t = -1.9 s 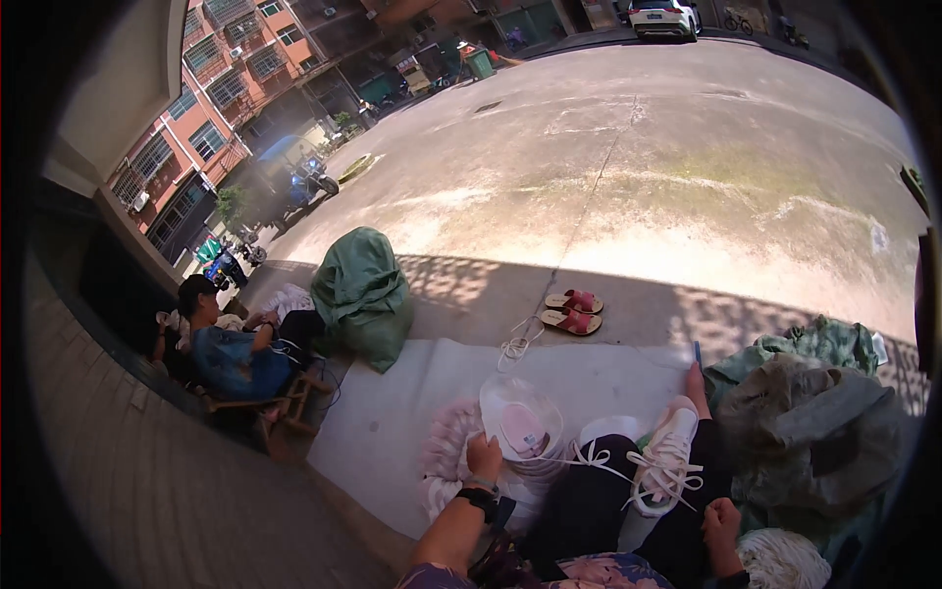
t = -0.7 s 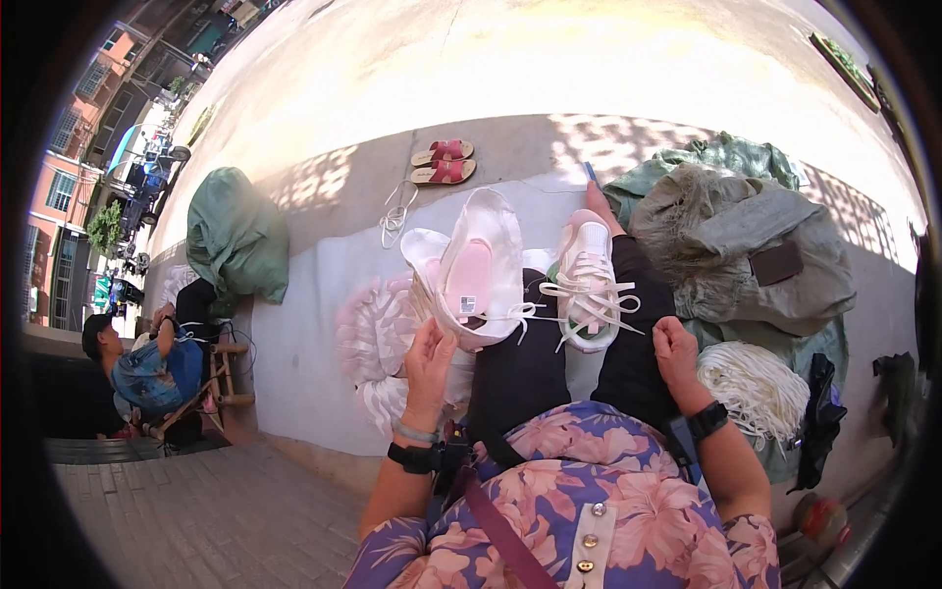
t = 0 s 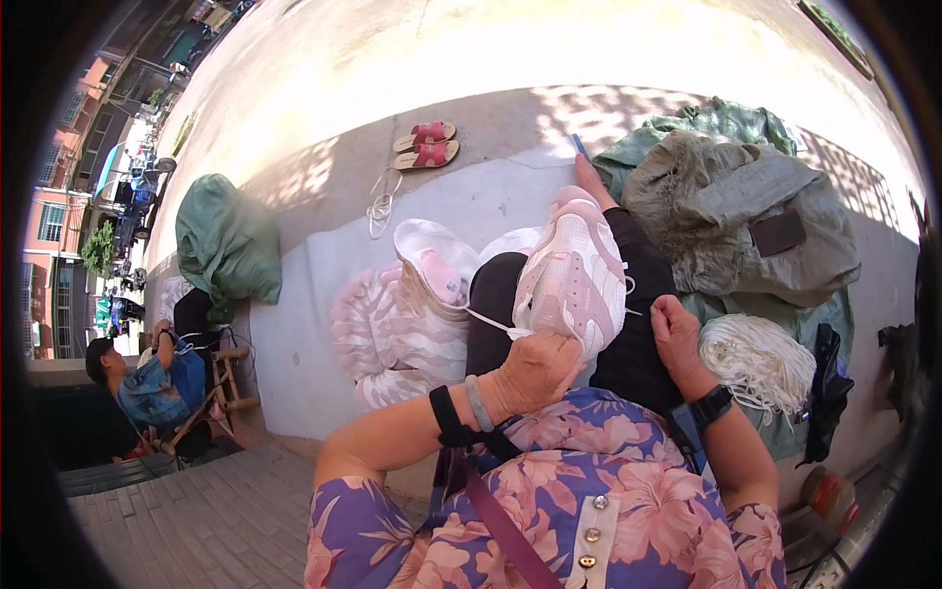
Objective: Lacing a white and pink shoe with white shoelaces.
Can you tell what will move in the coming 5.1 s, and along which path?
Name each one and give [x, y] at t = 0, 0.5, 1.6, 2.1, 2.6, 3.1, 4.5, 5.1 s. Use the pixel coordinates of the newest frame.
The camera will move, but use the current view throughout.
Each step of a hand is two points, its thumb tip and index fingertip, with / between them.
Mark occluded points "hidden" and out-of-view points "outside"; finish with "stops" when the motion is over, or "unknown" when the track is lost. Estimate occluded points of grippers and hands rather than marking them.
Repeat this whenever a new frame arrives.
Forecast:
white and pink shoe upper: [573, 283] [581, 269] stops
left hand: [579, 368]/[571, 357] [613, 349]/[609, 338] [560, 289]/[552, 267] [564, 292]/[556, 264] [497, 288]/[495, 285] [488, 292]/[485, 286] [508, 302]/[494, 298] [522, 282]/[511, 279]
right hand: [656, 308]/[658, 310] [635, 310]/[642, 302] [611, 298]/[614, 279] [607, 304]/[610, 291] [705, 328]/[703, 328] [702, 361]/[700, 351] [686, 348]/[687, 347] [686, 307]/[684, 299]

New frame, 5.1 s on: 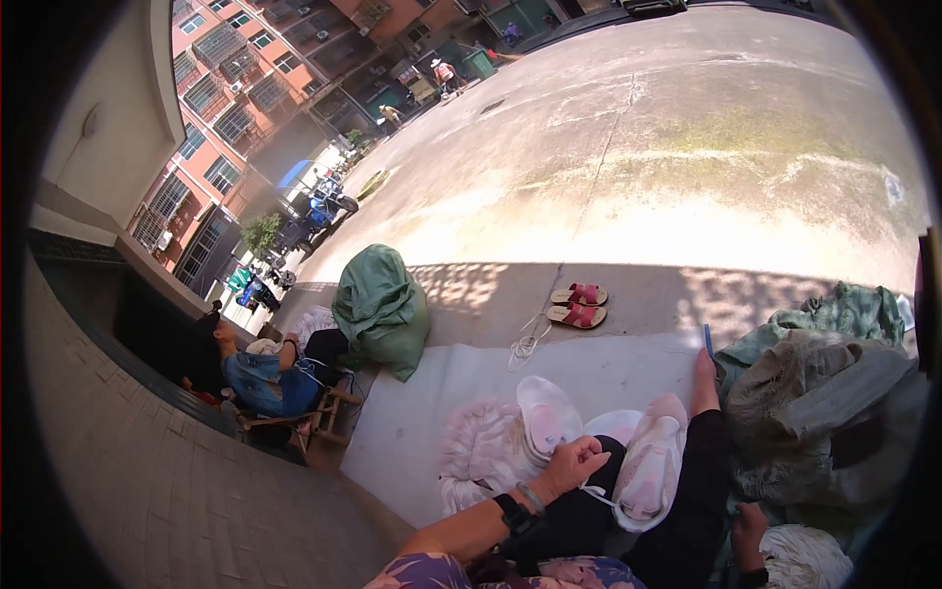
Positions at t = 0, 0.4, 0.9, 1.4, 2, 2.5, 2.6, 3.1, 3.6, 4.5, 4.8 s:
white shoelace: hidden hidden [673, 526] [643, 525] [665, 516] [647, 521] [649, 524] [658, 478] [668, 451] [718, 489] [716, 489]
left hand: [607, 459]/[600, 454] [677, 558]/[711, 504] [598, 528]/[595, 524] [646, 520]/[645, 514] [617, 518]/[615, 517] [650, 524]/[653, 515] [651, 525]/[649, 518] [644, 475]/[642, 469] [659, 454]/[657, 442] [659, 447]/[659, 441] [657, 446]/[655, 442]
right hand: [742, 516]/[743, 508] [666, 545]/[674, 531] [770, 518]/[771, 515] [639, 521]/[644, 509] [713, 515]/[716, 520] [647, 518]/[649, 508] [647, 521]/[648, 513] [674, 481]/[674, 480] [681, 456]/[682, 456] [677, 452]/[679, 453] [675, 450]/[677, 452]

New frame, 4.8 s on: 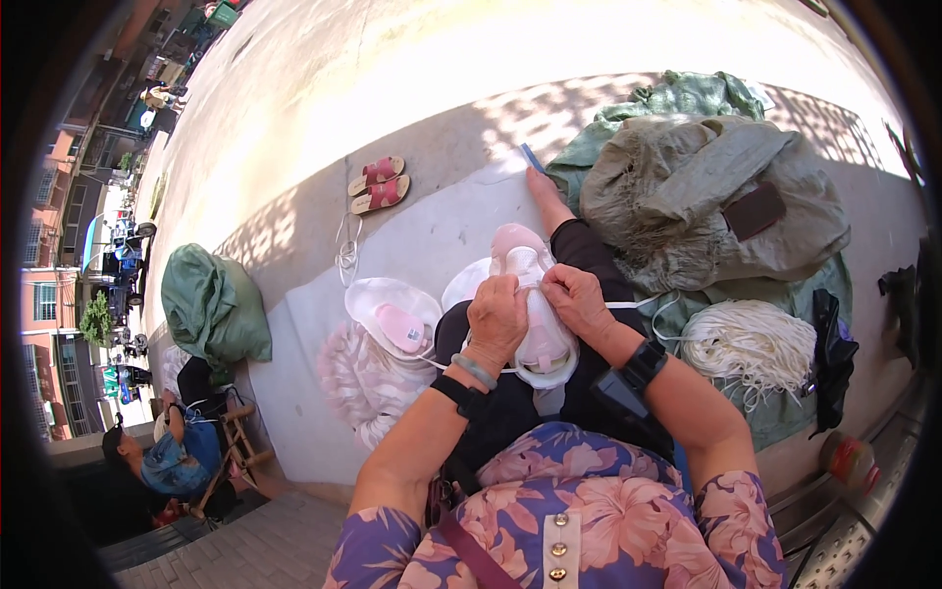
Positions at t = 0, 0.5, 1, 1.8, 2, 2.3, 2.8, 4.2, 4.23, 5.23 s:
white shoelace: [618, 305] [618, 304] [619, 303] [624, 304] [620, 297] [628, 294] [504, 292] [477, 280] [471, 284] [458, 313]
left hand: [521, 290]/[515, 287] [522, 306]/[517, 300] [522, 299]/[512, 285] [531, 296]/[527, 285] [529, 295]/[526, 289] [528, 283]/[525, 281] [423, 306]/[422, 308] [362, 310]/[361, 306] [341, 316]/[341, 312] [197, 359]/[199, 352]
right hand: [544, 284]/[547, 284] [539, 299]/[539, 299] [546, 290]/[551, 290] [552, 286]/[555, 284] [546, 284]/[551, 283] [549, 275]/[557, 275] [572, 285]/[577, 271] [635, 276]/[630, 265] [647, 274]/[642, 265] [779, 194]/[778, 189]

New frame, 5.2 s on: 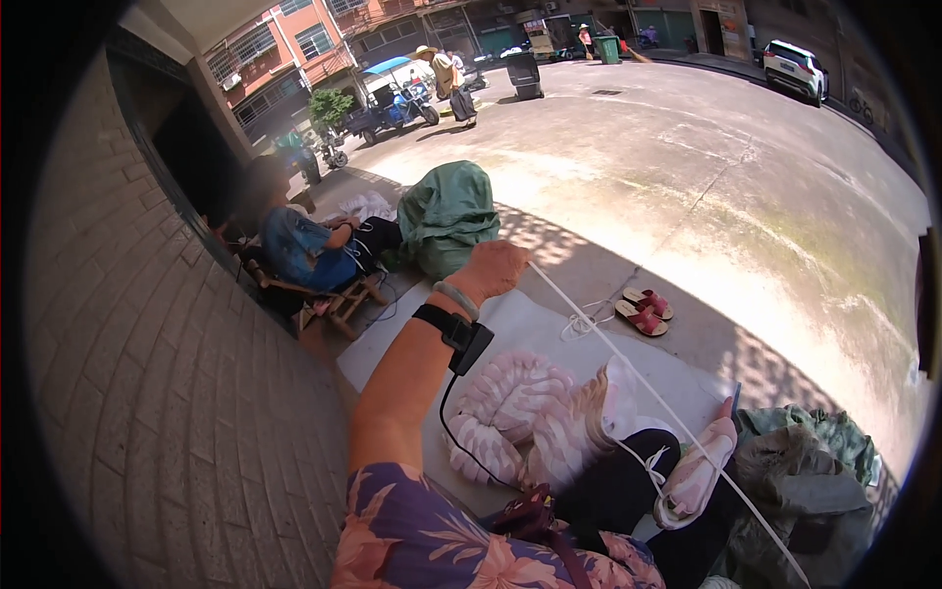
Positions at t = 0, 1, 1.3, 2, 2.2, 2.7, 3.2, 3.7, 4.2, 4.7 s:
white shoelace: [687, 434] [687, 429] [717, 459] [705, 463] stops
left hand: [526, 263]/[526, 262] [467, 196]/[464, 197] [561, 348]/[555, 355] [691, 453]/[684, 459] [696, 449]/[689, 456] [682, 456]/[677, 457] [692, 453]/[691, 452] [686, 460]/[684, 457] [687, 457]/[687, 452] [682, 460]/[679, 456]

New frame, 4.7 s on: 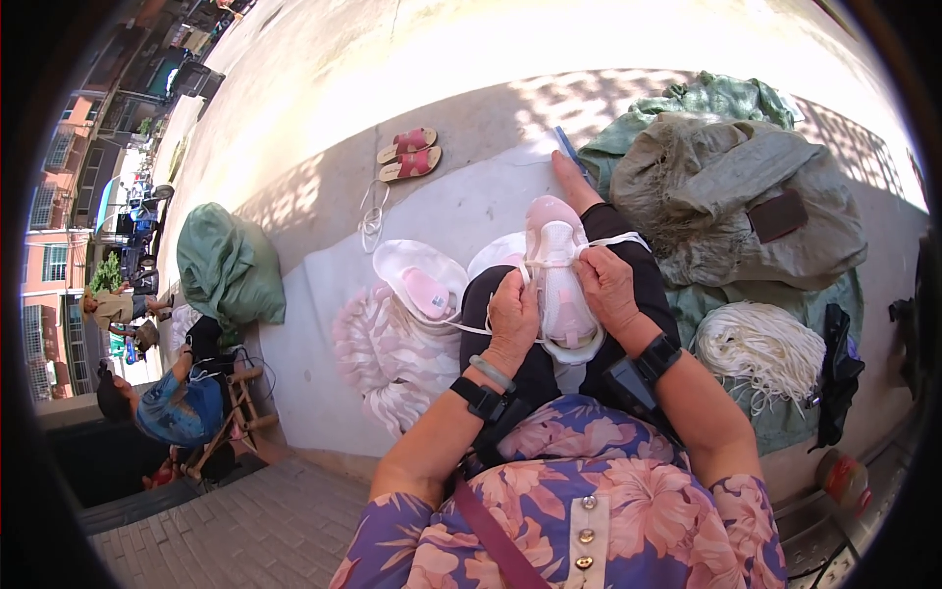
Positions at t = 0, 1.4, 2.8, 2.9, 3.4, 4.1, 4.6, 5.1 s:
white shoelace: [558, 264] [560, 263] [561, 263] [561, 264] [552, 265] [549, 275] [538, 267] [565, 287]
left hand: [534, 283]/[529, 280] [537, 268]/[538, 259] [557, 290]/[532, 251] [555, 291]/[530, 249] [534, 288]/[526, 272] [534, 290]/[534, 269] [535, 282]/[538, 271] [532, 287]/[534, 251]
right hand: [579, 263]/[582, 261] [585, 271]/[590, 268] [584, 277]/[587, 266] [576, 279]/[581, 256] [546, 281]/[567, 231] [554, 278]/[563, 237] [550, 281]/[550, 280] [616, 324]/[630, 335]

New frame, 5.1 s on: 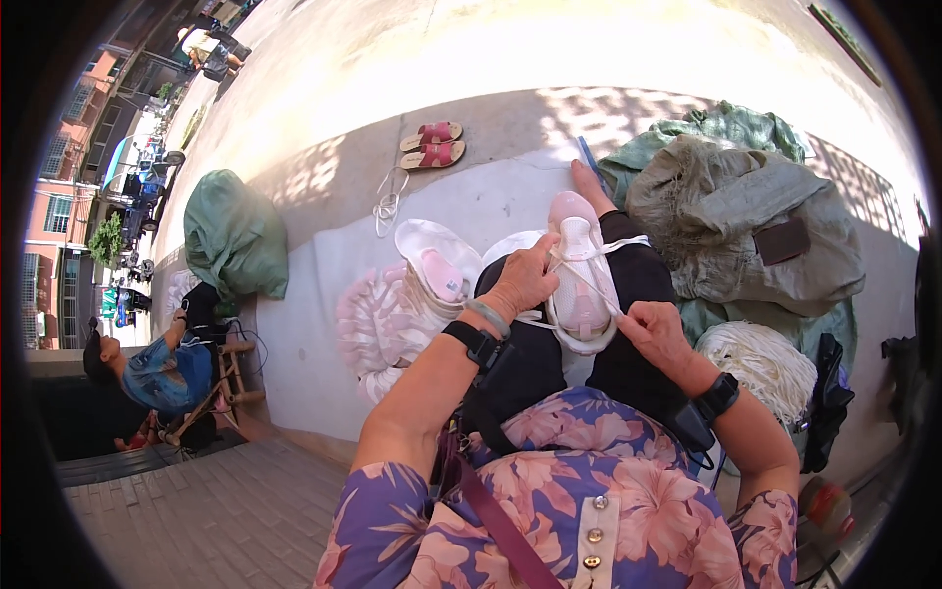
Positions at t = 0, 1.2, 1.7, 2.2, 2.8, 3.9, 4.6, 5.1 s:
white shoelace: [583, 278] [591, 252] [587, 259] [588, 266] [595, 271] [607, 243] [607, 251] [602, 241]
left hand: [550, 275]/[556, 241] [562, 254]/[559, 243] [560, 255]/[566, 238] [547, 238]/[551, 225] [564, 247]/[560, 232] [593, 267]/[570, 213] [587, 264]/[569, 222] [592, 265]/[586, 254]
right hand: [628, 318]/[640, 330] [596, 288]/[605, 285] [595, 290]/[605, 293] [649, 321]/[651, 326] [655, 320]/[666, 295] [592, 276]/[598, 265] [590, 284]/[594, 274] [604, 273]/[599, 266]

